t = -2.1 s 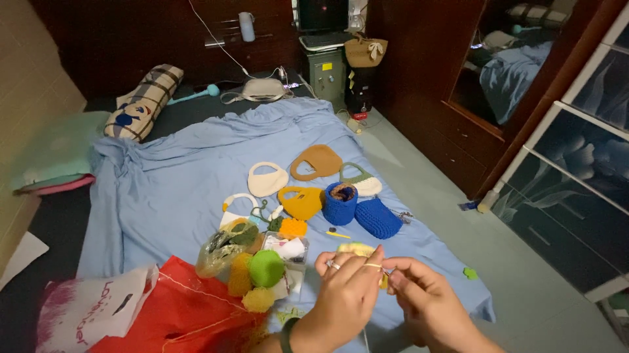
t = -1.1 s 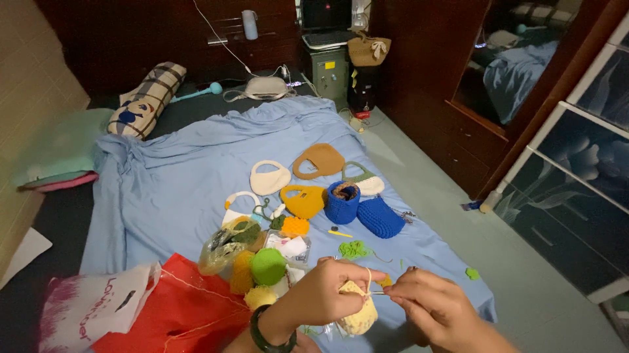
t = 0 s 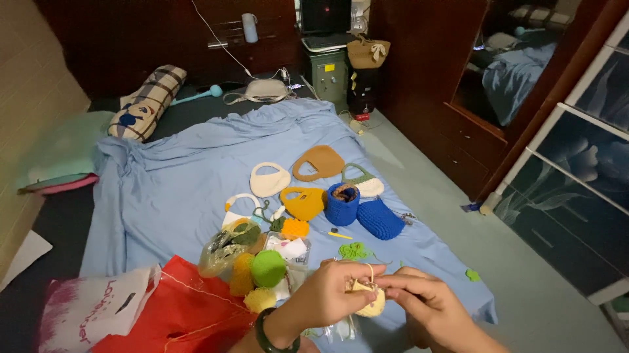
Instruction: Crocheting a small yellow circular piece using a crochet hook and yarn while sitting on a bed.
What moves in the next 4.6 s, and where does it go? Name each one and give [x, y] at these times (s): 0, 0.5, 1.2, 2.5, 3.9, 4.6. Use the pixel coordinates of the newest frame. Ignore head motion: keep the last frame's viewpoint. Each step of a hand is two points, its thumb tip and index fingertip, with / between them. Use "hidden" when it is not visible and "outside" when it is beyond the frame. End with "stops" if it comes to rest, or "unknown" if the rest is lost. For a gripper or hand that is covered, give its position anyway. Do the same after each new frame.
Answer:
pale yellow crochet piece: [370, 300] [362, 291] [371, 254] [375, 290] [370, 299] [355, 255]
yellow-handled crochet hook: [383, 287] [379, 288] [393, 273] [399, 280] [384, 288] [385, 281]
left hand: [375, 294]/[363, 300] [359, 289]/[364, 294] [383, 271]/[382, 251] [379, 283]/[377, 288] [375, 294]/[355, 298] [365, 281]/[384, 265]
right hand: [390, 292]/[374, 281] [405, 294]/[376, 284] [399, 276]/[392, 264] [399, 288]/[394, 270] [391, 291]/[375, 284] [404, 293]/[379, 281]

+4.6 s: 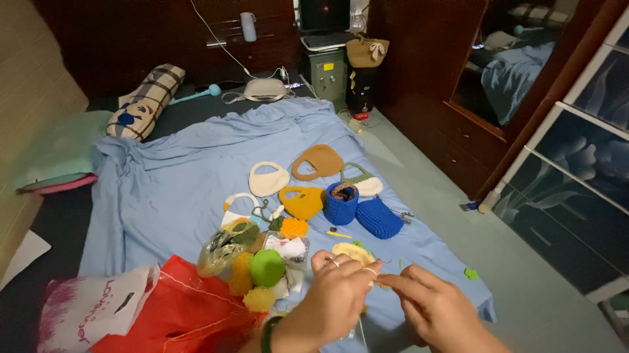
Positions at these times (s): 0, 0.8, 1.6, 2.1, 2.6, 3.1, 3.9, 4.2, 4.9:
pale yellow crochet piece: [354, 255] [366, 262] [363, 251] [368, 297] [359, 308] [369, 301] [353, 257] [354, 251] [373, 282]
yellow-handled crochet hook: [383, 280] [384, 272] [390, 274] [402, 285] [401, 291] [385, 288] hidden hidden hidden
left hand: [363, 280]/[383, 264] [366, 272]/[380, 259] [380, 273]/[380, 243] [368, 291]/[357, 293] [352, 297]/[371, 291] [368, 296]/[361, 296] [360, 283]/[378, 277] [370, 275]/[383, 252] [370, 281]/[383, 271]
right hand: [403, 292]/[378, 280] [417, 289]/[385, 270] [396, 279]/[388, 266] [402, 292]/[400, 270] [399, 298]/[397, 272] [388, 295]/[373, 278] [410, 292]/[378, 279] [394, 276]/[385, 271] [406, 285]/[386, 269]

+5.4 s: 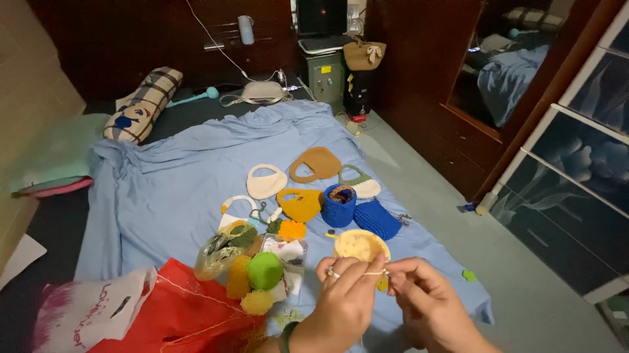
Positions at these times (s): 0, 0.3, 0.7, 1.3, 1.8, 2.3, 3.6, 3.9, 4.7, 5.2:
pale yellow crochet piece: [360, 249] [366, 256] [366, 292] [360, 305] [356, 313] [372, 310] [409, 313] [416, 327] [426, 348] outside
yellow-handled crochet hook: [389, 274] [385, 284] [392, 287] [385, 288] [387, 298] [398, 297] [436, 337] outside outside outside
left hand: [372, 275]/[383, 253] [387, 289]/[373, 288] [360, 293]/[374, 288] [362, 301]/[374, 286] [361, 311]/[368, 300] [373, 295]/[387, 270] outside outside outside outside
right hand: [395, 279]/[385, 270] [395, 291]/[383, 281] [395, 292]/[383, 278] [394, 296]/[382, 283] [399, 299]/[388, 296] [385, 310]/[388, 308] outside/[411, 330] outside outside outside

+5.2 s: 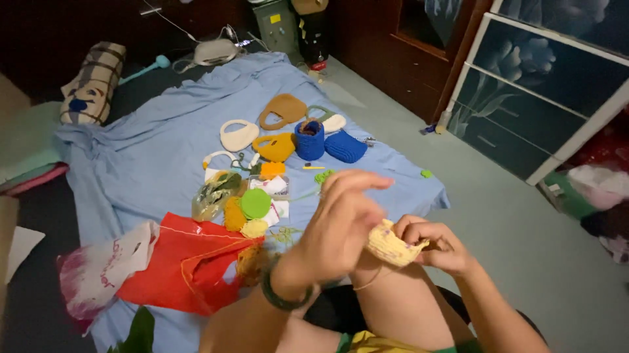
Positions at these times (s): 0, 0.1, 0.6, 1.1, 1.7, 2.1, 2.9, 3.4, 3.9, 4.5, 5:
pale yellow crochet piece: [395, 245] [397, 251] [374, 241] [373, 251] [374, 227] [374, 226] [394, 253] [396, 267] [391, 274] [384, 268] [379, 244]
yellow-handled crochet hook: [428, 245] [433, 246] [407, 254] [411, 256] [399, 241] [397, 239] [415, 241] [418, 260] [418, 269] [400, 265] hidden
left hand: [383, 239]/[377, 231] [379, 224]/[387, 215] [362, 237]/[365, 246] [371, 243]/[376, 225] [349, 250]/[338, 259] [396, 281]/[388, 277] [401, 251]/[407, 219] [401, 268]/[413, 228] [394, 274]/[409, 234] [391, 269]/[408, 246] [389, 266]/[413, 246]
right hand: [412, 260]/[413, 257] [421, 260]/[419, 260] [391, 262]/[384, 258] [401, 266]/[386, 264] [390, 253]/[383, 229] [394, 244]/[386, 228] [412, 247]/[407, 229] [422, 265]/[407, 247] [422, 277]/[406, 254] [438, 278]/[403, 265] [438, 282]/[405, 264]

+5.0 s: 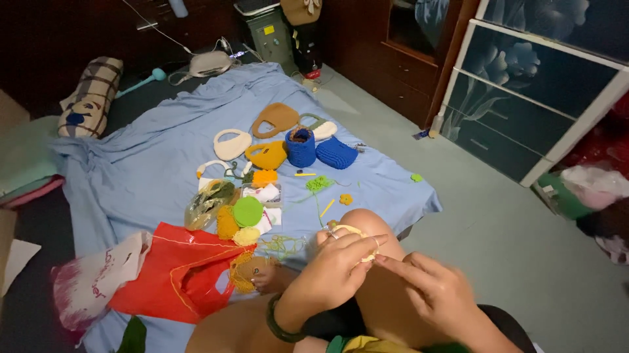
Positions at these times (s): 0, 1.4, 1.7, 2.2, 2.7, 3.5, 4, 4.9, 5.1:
pale yellow crochet piece: [354, 241] [364, 250] [355, 229] [371, 251] [371, 265] [367, 250] [369, 280] stops
yellow-handled crochet hook: hidden hidden hidden hidden [390, 258] [392, 251] [388, 262] [399, 272] [394, 267]
left hand: [363, 262]/[387, 242] [368, 257]/[387, 238] [371, 252]/[383, 248] [377, 246]/[370, 217] [367, 260]/[378, 250] [380, 252]/[383, 226] [370, 275]/[386, 245] [368, 279]/[397, 255] [370, 277]/[393, 252]
right hand: [415, 278]/[381, 260] [415, 273]/[383, 257] [404, 263]/[387, 248] [398, 260]/[387, 244] [409, 269]/[386, 254] [398, 260]/[391, 247] [410, 271]/[394, 264] [412, 271]/[401, 276] [408, 273]/[398, 270]

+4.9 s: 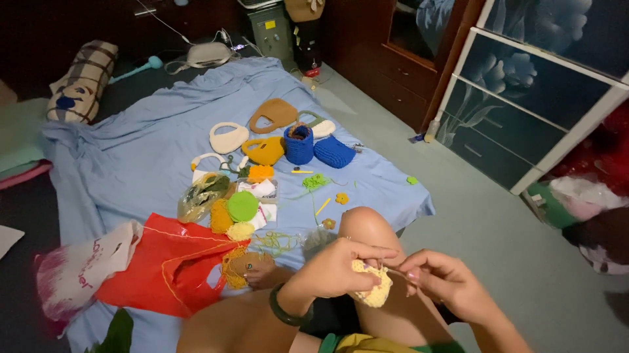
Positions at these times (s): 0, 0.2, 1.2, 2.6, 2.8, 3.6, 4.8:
pale yellow crochet piece: [371, 284] [370, 284] [377, 281] [362, 232] [370, 229] [379, 268] [369, 285]
yellow-handled crochet hook: [398, 273] [393, 268] [395, 272] hidden [396, 249] [395, 259] [390, 269]
left hand: [368, 279]/[397, 256] [370, 276]/[394, 252] [379, 276]/[397, 250] [371, 258]/[382, 261] [387, 250]/[391, 227] [378, 261]/[393, 247] [364, 278]/[392, 261]
right hand: [411, 273]/[400, 277] [407, 274]/[397, 270] [401, 276]/[382, 265] [411, 270]/[391, 255] [407, 259]/[395, 250] [415, 270]/[391, 253] [417, 279]/[397, 270]

